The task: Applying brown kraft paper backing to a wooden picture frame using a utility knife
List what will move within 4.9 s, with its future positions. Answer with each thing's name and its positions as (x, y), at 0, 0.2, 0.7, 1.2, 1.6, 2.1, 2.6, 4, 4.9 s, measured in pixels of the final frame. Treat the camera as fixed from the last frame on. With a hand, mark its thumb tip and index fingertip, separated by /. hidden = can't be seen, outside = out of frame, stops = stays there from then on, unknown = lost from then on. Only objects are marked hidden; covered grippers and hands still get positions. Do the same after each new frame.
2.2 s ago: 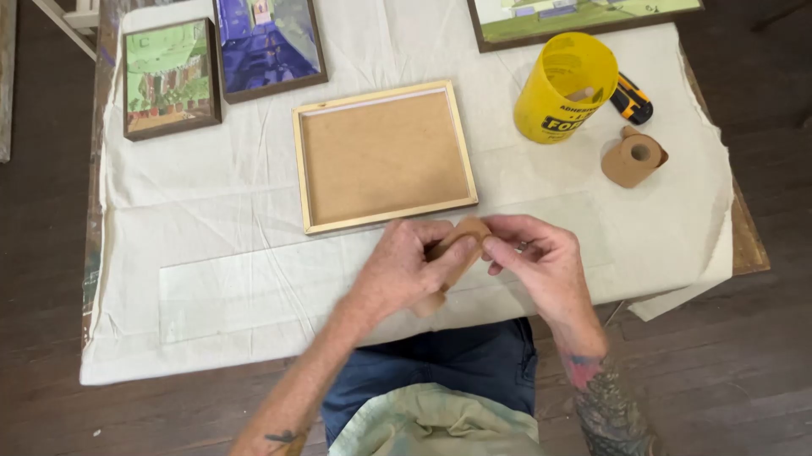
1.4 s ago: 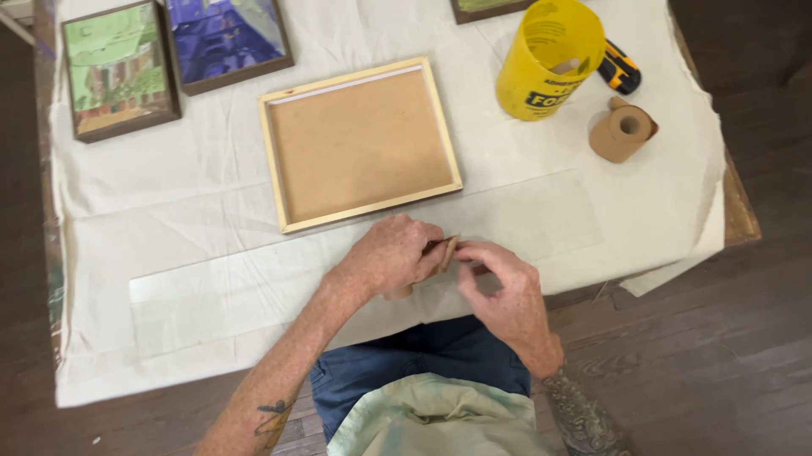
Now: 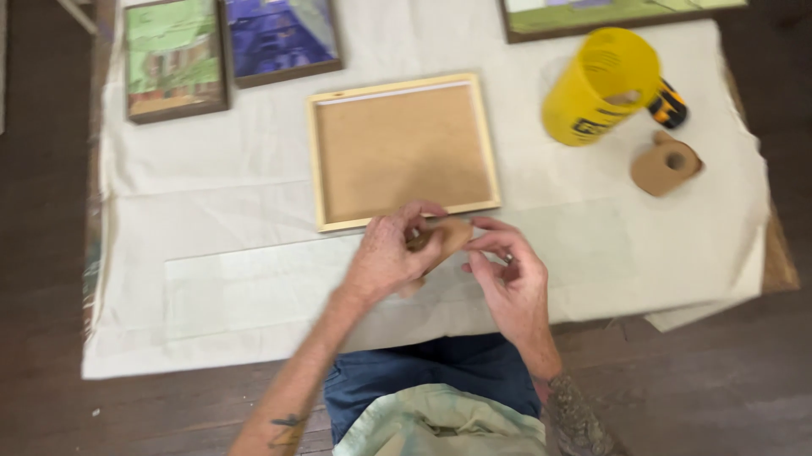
small roll of brown kraft tape: (434, 251) (426, 245) (499, 197) (533, 183) (539, 179) (537, 178) (524, 180) (509, 178) (509, 177)
left hand: (446, 240)/(443, 218) (411, 207)/(412, 197) (477, 169)/(472, 164) (483, 166)/(481, 154) (486, 185)/(488, 177) (489, 189)/(491, 183) stops
right hand: (474, 253)/(472, 246) (418, 276)/(439, 243) (502, 230)/(517, 183) (551, 205)/(535, 159) (563, 196)/(536, 158) (560, 199)/(539, 155) (543, 204)/(531, 151) (516, 196)/(503, 169) (513, 195)/(497, 168)

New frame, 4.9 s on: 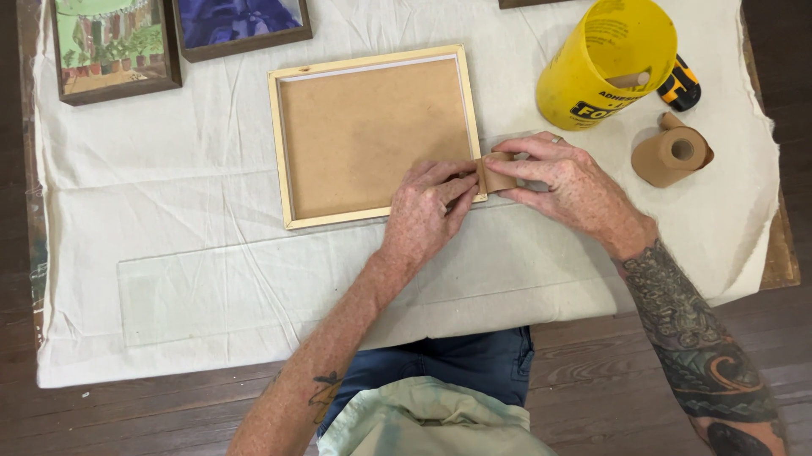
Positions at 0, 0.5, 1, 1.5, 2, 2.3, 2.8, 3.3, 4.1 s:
small roll of brown kraft tape: (496, 174) (494, 172) (502, 170) (480, 245) (455, 241) (452, 245) (451, 240) (456, 237) (462, 240)
left hand: (475, 188)/(482, 179) (474, 187)/(481, 176) (481, 190)/(475, 168) (458, 187)/(446, 178) (449, 191)/(445, 184) (458, 216)/(461, 193) (450, 213)/(452, 187) (456, 217)/(448, 186) (459, 206)/(452, 193)
right hand: (501, 195)/(483, 165) (499, 191)/(479, 162) (511, 193)/(506, 146) (458, 279)/(491, 242) (454, 219)/(455, 203) (461, 215)/(465, 194) (465, 208)/(467, 197) (475, 207)/(478, 191) (476, 207)/(480, 194)

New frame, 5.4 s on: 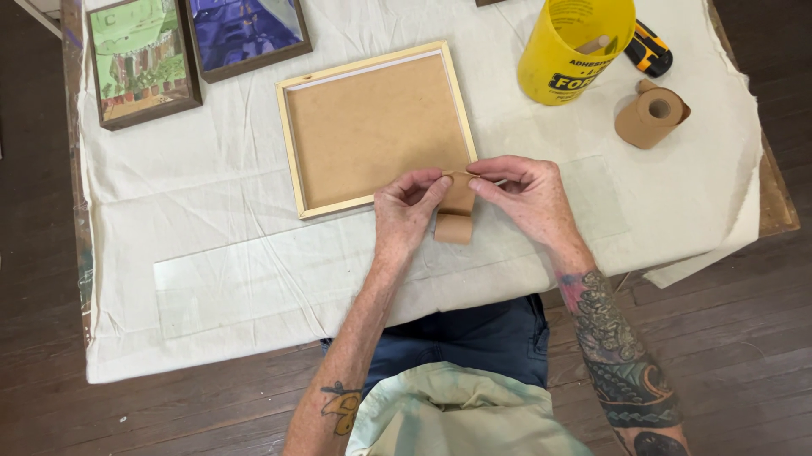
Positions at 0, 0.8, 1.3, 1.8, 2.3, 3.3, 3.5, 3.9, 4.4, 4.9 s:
left hand: (449, 180)/(443, 171) (463, 189)/(458, 181) (449, 185)/(443, 179) (446, 183)/(441, 178) (433, 181)/(428, 174) (426, 192)/(424, 163) (455, 191)/(443, 167) (449, 187)/(441, 175) (450, 182)/(444, 173) (438, 183)/(440, 173)
right hand: (471, 184)/(470, 167) (484, 187)/(484, 179) (472, 184)/(470, 174) (469, 183)/(469, 158) (493, 177)/(496, 167) (468, 183)/(466, 176) (470, 180)/(469, 175) (466, 179)/(467, 170) (454, 183)/(457, 179) (461, 184)/(460, 178)

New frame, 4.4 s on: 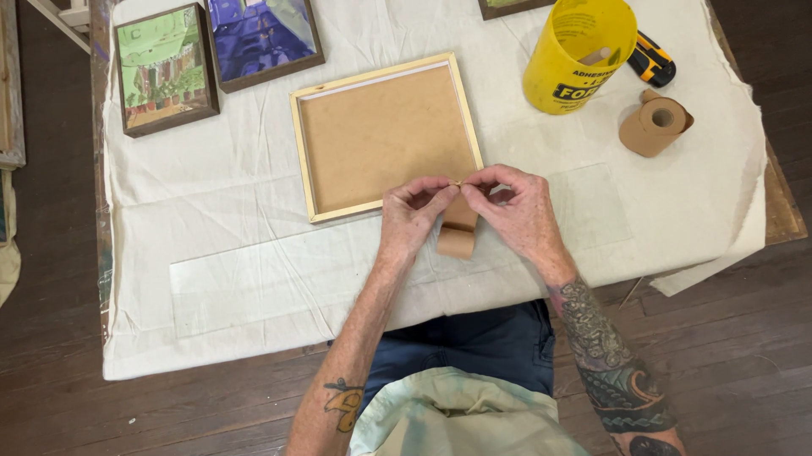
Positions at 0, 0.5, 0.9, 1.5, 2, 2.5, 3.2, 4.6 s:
orange and black utility knife: (651, 61) (651, 61) (651, 61) (651, 61) (651, 61) (651, 61) (651, 61) (705, 139)
left hand: (458, 188)/(452, 180) (446, 189)/(448, 180) (464, 194)/(455, 177) (464, 198)/(445, 176) (465, 202)/(445, 182) (462, 198)/(442, 184) (454, 197)/(435, 178) (452, 193)/(458, 185)
right hand: (461, 189)/(465, 185) (469, 190)/(467, 185) (469, 188)/(470, 181) (459, 190)/(463, 187) (461, 193)/(466, 192) (466, 192)/(471, 186) (465, 190)/(468, 184) (692, 192)/(689, 131)

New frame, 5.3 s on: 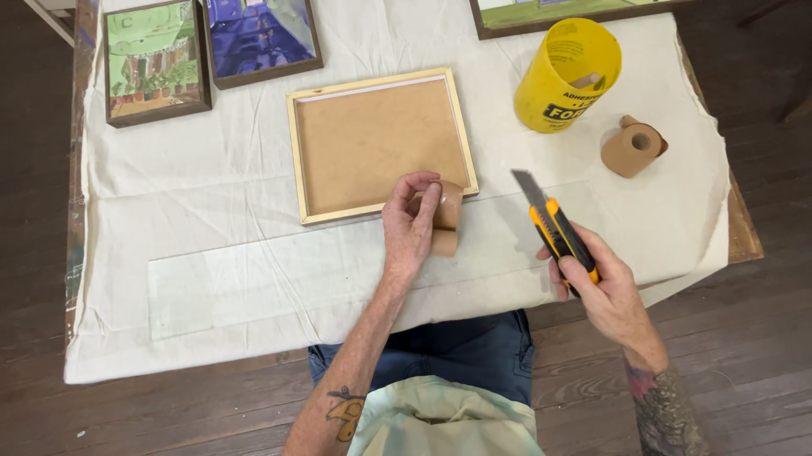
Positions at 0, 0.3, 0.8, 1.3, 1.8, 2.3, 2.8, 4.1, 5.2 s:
small roll of brown kraft tape: (445, 228) (445, 231) (448, 228) (448, 229) (448, 230) (451, 232) (455, 231) (455, 243) (456, 245)
orange and black utility knife: (562, 239) (559, 237) (558, 213) (550, 211) (552, 213) (546, 210) (552, 214) (542, 219) (549, 210)
left hand: (434, 187)/(434, 178) (436, 184)/(434, 172) (453, 186)/(450, 186) (456, 190)/(451, 183) (456, 189)/(452, 185) (464, 197)/(460, 187) (464, 195)/(468, 194) (472, 205)/(473, 208) (474, 205)/(481, 210)
right hand: (565, 259)/(556, 226) (555, 249)/(552, 219) (559, 231)/(553, 189) (552, 229)/(539, 186) (556, 229)/(541, 187) (551, 223)/(536, 187) (559, 219)/(547, 194) (547, 234)/(529, 200) (556, 227)/(537, 191)

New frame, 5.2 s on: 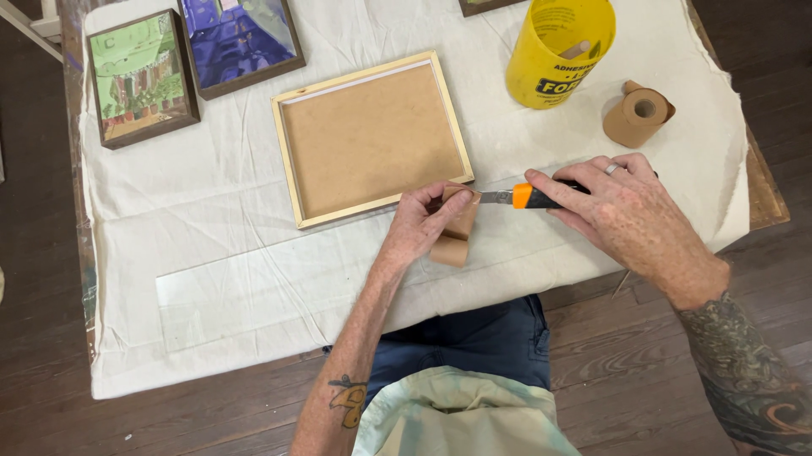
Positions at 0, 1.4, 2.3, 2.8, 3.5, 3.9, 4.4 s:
small roll of brown kraft tape: (453, 238) (453, 243) (459, 239) (450, 243) (485, 229) (499, 221) (491, 208)
orange and black utility knife: (543, 196) (567, 195) (771, 42) (587, 213) (530, 210) (534, 207) (574, 284)
small scrap of brown kraft tape: hidden (468, 191) (668, 56) (587, 85) stops
left hand: (467, 196)/(476, 200) (475, 212)/(482, 190) (468, 225)/(473, 200) (466, 242)/(469, 224) (486, 228)/(493, 216) (495, 224)/(494, 211) (487, 225)/(499, 227)
right hand: (554, 211)/(530, 176) (534, 224)/(542, 181) (713, 49)/(731, 28) (555, 235)/(555, 212) (506, 229)/(519, 211) (509, 224)/(522, 205) (558, 295)/(570, 237)

